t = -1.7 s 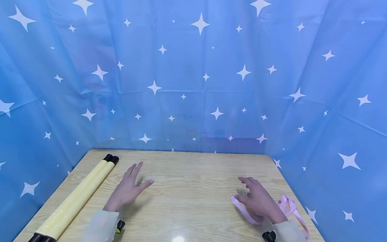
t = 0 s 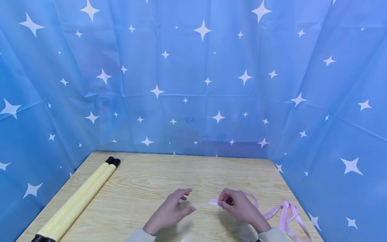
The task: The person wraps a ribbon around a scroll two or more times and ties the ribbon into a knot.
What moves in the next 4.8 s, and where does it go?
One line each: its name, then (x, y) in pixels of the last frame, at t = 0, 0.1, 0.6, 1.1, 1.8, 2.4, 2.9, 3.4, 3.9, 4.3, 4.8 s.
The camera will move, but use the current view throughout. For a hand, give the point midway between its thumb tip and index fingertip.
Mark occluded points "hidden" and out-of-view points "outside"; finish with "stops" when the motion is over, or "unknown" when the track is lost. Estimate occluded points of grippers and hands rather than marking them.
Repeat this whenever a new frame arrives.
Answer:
pink ribbon: (282, 212) (282, 213) (278, 211) (279, 212) (277, 211) (224, 203) (228, 200) (223, 197) (214, 198) (205, 199) (202, 201)
left hand: (198, 198) (201, 200) (213, 211) (211, 215) (194, 202) (177, 193) (164, 189) (150, 190) (137, 192) (125, 195) (121, 199)
right hand: (224, 204) (221, 205) (212, 210) (210, 212) (223, 209) (232, 207) (240, 203) (249, 201) (254, 202) (258, 204) (259, 207)

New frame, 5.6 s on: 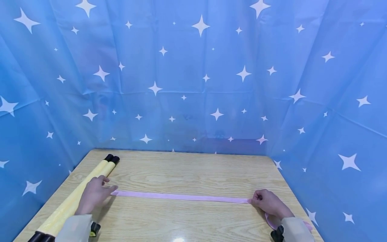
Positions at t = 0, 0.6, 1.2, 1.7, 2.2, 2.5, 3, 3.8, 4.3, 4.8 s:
yellow scroll with black end caps: (77, 196) (77, 196) (80, 196) (88, 194) (110, 192) (126, 191) (151, 192) (188, 197) (194, 197) (194, 198)
left hand: (117, 184) (104, 179) (99, 186) (103, 183) (121, 176) (135, 176) (158, 173) (196, 182) (200, 181) (200, 182)

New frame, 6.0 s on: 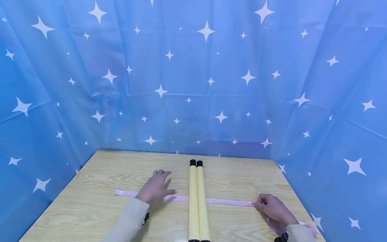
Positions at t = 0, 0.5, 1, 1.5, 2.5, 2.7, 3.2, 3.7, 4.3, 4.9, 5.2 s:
left hand: (178, 183) (162, 192) (159, 198) (158, 192) (132, 185) (124, 185) (106, 188) (105, 189) (133, 192) (146, 197) (145, 196)
right hand: (261, 206) (261, 207) (261, 207) (262, 205) (281, 199) (287, 199) (297, 197) (290, 194) (284, 200) (278, 204) (278, 204)

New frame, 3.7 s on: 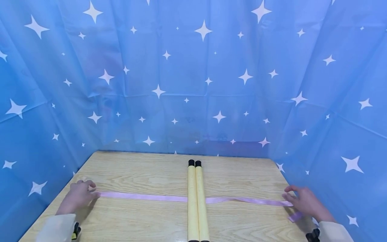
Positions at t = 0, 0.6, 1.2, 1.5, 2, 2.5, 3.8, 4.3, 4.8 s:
pink ribbon: (209, 200) (209, 200) (209, 200) (209, 200) (209, 200) (209, 200) (211, 200) (205, 189) (203, 186)
left hand: (103, 191) (131, 194) (144, 198) (144, 198) (147, 192) (158, 179) (196, 174) (207, 179) (208, 178)
right hand: (288, 193) (283, 199) (277, 203) (277, 203) (272, 199) (259, 186) (223, 169) (208, 172) (205, 175)

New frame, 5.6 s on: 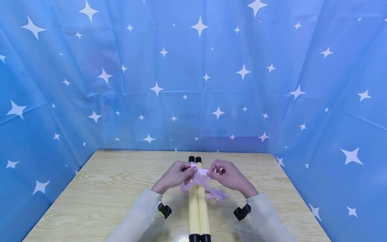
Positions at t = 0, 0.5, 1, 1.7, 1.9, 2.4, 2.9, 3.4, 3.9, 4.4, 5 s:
pink ribbon: (201, 179) (202, 179) (199, 176) (201, 177) (202, 177) (202, 172) (200, 170) (203, 167) (201, 172) (200, 178) (197, 187)
left hand: (201, 174) (203, 171) (203, 173) (205, 171) (204, 169) (198, 165) (189, 157) (173, 155) (158, 162) (147, 167) (134, 176)
right hand: (213, 175) (212, 183) (207, 183) (210, 177) (212, 175) (218, 171) (231, 162) (238, 162) (244, 167) (251, 173) (257, 179)

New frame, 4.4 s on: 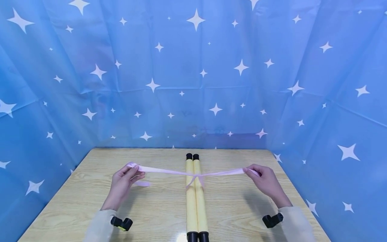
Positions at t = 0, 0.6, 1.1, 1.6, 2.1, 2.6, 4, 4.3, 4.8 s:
pink ribbon: (197, 176) (195, 185) stops
left hand: (143, 166) (130, 175) (129, 181) (127, 187) (127, 188) (107, 175) (132, 186) (155, 190) (173, 200)
right hand: (249, 171) (255, 176) (258, 180) (258, 185) (258, 187) (270, 181) (271, 185) (263, 188) (267, 192)

